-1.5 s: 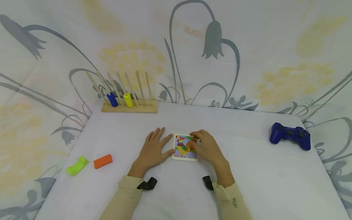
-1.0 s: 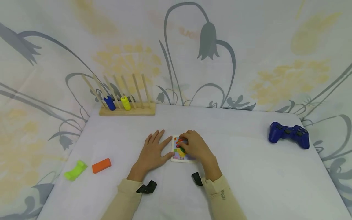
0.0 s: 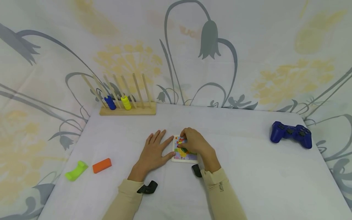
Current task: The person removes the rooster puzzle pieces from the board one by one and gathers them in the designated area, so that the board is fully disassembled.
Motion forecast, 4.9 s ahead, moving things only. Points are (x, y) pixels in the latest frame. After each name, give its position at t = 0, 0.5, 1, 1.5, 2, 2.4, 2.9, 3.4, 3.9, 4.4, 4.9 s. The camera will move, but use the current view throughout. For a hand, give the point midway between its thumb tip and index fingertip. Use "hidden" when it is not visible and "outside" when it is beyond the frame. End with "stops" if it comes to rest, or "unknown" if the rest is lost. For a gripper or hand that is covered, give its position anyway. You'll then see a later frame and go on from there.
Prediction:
puzzle piece with red rooster head: (179, 141) (179, 141) (179, 141) (179, 141) (179, 141) (179, 140) (180, 141) (180, 140) (182, 134) (188, 125) (195, 123)
right hand: (181, 142) (180, 142) (180, 142) (181, 142) (181, 142) (181, 143) (181, 141) (181, 141) (183, 135) (190, 125) (197, 123)

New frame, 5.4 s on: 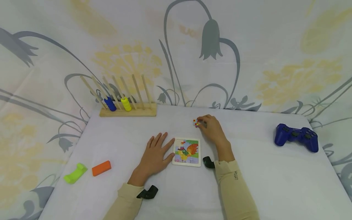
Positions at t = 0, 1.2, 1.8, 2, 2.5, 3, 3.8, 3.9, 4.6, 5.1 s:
light blue puzzle piece: (187, 144) (187, 144) (188, 144) (188, 144) (187, 143) (187, 144) (187, 145) (187, 145) (188, 141) (206, 130)
left hand: (175, 146) (180, 153) stops
right hand: (199, 122) (195, 133) (190, 145) (190, 146) (190, 146) (189, 145) (187, 147) (187, 147) (191, 142) (210, 130)

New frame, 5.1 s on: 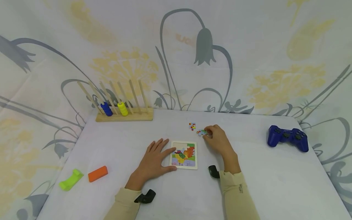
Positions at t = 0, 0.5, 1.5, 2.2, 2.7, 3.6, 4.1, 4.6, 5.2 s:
light blue puzzle piece: (202, 133) (201, 127) stops
right hand: (206, 133) (206, 127) (203, 126) (204, 125) (203, 132) (195, 148) stops

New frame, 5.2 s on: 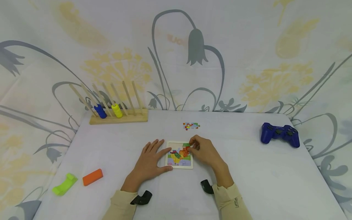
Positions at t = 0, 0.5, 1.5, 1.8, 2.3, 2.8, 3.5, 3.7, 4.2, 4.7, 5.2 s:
green and orange puzzle piece: (186, 147) (186, 147) (204, 130) (203, 127) stops
right hand: (190, 147) (189, 146) (207, 129) (206, 125) (206, 125) (206, 125) (206, 125) (206, 124) (207, 125) (190, 139) (173, 154)

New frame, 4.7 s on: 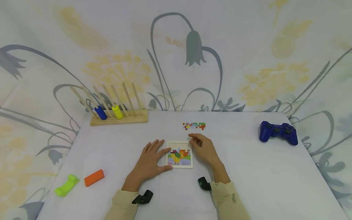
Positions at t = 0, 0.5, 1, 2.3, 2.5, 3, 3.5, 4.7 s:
purple, yellow and green puzzle piece: (172, 154) (170, 154) (170, 154) (170, 155) (170, 155) (170, 154) (171, 153) (188, 136)
right hand: (190, 139) (173, 154) (173, 155) (173, 155) (173, 155) (173, 155) (173, 153) (191, 135)

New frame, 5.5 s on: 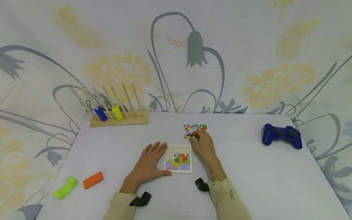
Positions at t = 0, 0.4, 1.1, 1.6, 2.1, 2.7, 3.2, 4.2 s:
right hand: (192, 136) (192, 136) (192, 135) (183, 146) (179, 158) (179, 157) (180, 157) (182, 151)

